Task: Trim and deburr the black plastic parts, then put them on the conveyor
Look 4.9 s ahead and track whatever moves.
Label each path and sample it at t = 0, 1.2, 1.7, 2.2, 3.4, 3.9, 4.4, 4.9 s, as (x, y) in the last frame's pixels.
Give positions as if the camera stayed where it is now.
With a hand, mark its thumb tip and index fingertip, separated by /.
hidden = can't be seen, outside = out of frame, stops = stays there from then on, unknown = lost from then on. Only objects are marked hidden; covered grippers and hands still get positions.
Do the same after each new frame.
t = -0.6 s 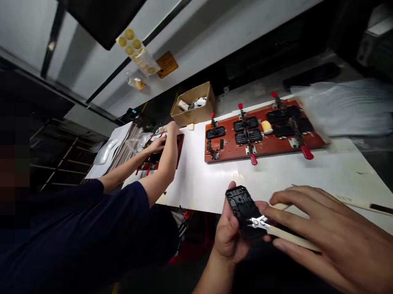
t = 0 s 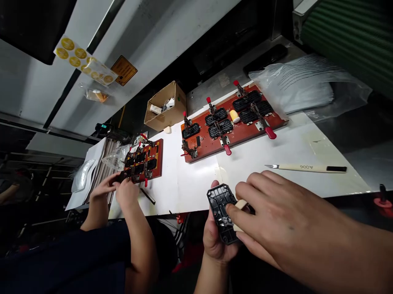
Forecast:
black plastic part: (223, 212) (226, 194) (228, 191) (229, 188) (257, 202) (257, 203) (258, 205) (267, 216)
cream-handled flush cutters: (241, 214) (306, 141) stops
cream-handled craft knife: (306, 168) (282, 171) hidden hidden (271, 214) (272, 215) (273, 212) (295, 192)
left hand: (215, 212)/(220, 185) (236, 205)/(210, 176) unknown
right hand: (242, 225)/(242, 223) (295, 171)/(280, 171) unknown

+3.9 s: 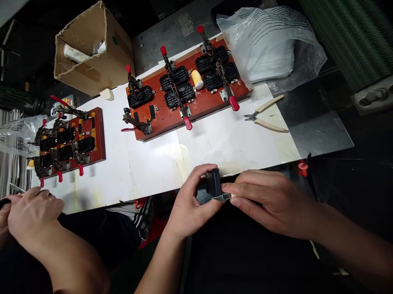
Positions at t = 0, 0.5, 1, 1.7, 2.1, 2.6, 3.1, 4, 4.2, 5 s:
black plastic part: (214, 184) (214, 185) (221, 196) (225, 180) (218, 181) (220, 184) (223, 187) (223, 189) (229, 198) (208, 176)
cream-handled craft knife: (225, 197) (227, 193) (248, 169) (248, 177) (232, 191) (232, 195) (234, 189) (235, 189) (240, 161) (247, 222)
left hand: (225, 198)/(217, 168) (225, 201)/(218, 172) (234, 213)/(226, 178) (228, 193)/(224, 164) (230, 195)/(218, 165) (230, 197)/(223, 169) (231, 202)/(225, 172) (234, 208)/(227, 173) (239, 216)/(235, 179) (223, 191)/(207, 165)
right hand: (235, 200)/(222, 192) (236, 195)/(222, 187) (239, 173)/(235, 168) (233, 179)/(237, 181) (243, 192)/(227, 183) (242, 197)/(230, 190) (244, 191)/(230, 186) (244, 187)/(229, 182) (246, 164)/(235, 159) (237, 208)/(213, 204)

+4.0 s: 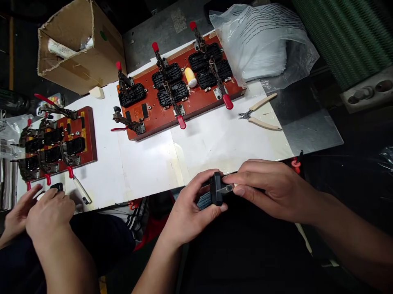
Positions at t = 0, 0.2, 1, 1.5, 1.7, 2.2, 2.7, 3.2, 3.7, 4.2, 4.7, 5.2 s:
black plastic part: (216, 189) (223, 198) (201, 176) (185, 158) (186, 161) (191, 160) (191, 160) (191, 161) (191, 160) (189, 160) (192, 158) (192, 159)
cream-handled craft knife: (228, 189) (234, 160) (242, 222) (225, 132) (241, 136) stops
yellow cylindrical tool: (190, 78) (190, 78) (190, 78) (190, 78) (188, 77) (207, 141) (206, 147) (204, 150) (202, 150) (198, 153) (211, 166) (200, 148)
left hand: (227, 208)/(220, 173) (233, 215)/(228, 178) (217, 191)/(201, 165) (186, 163)/(171, 149) (193, 173)/(178, 146) (203, 175)/(184, 146) (202, 172)/(184, 145) stops
right hand: (237, 187)/(222, 182) (239, 163)/(229, 159) (230, 208)/(206, 205) (216, 126)/(211, 114) (179, 79)/(183, 74) (195, 147)/(191, 136) (195, 154)/(187, 145) (192, 152)/(190, 144) (192, 150)/(188, 145) (198, 159)/(190, 157) (205, 164)/(194, 163) (201, 154)/(194, 152)

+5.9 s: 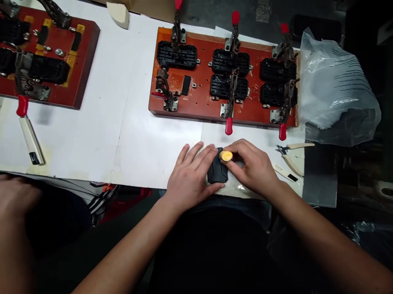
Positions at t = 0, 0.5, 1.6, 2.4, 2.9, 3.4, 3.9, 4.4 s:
black plastic part: (217, 167) (219, 168) (217, 168) (207, 227) (172, 216) (199, 223) (247, 235) (229, 172)
yellow cylindrical tool: (226, 156) (228, 167) (260, 87) stops
red air blow gun: hidden hidden (356, 248) (290, 243) (241, 225) (291, 221) (277, 201) (277, 201)
left hand: (223, 183)/(218, 150) (224, 185)/(219, 152) (218, 182)/(216, 152) (209, 232)/(209, 196) (178, 220)/(172, 197) unknown
right hand: (231, 168)/(228, 166) (225, 161)/(229, 158) (297, 156)/(286, 163) (279, 234)/(277, 227) (239, 230)/(245, 221) (294, 226)/(288, 207) (303, 217)/(307, 202) (319, 120)/(326, 102)

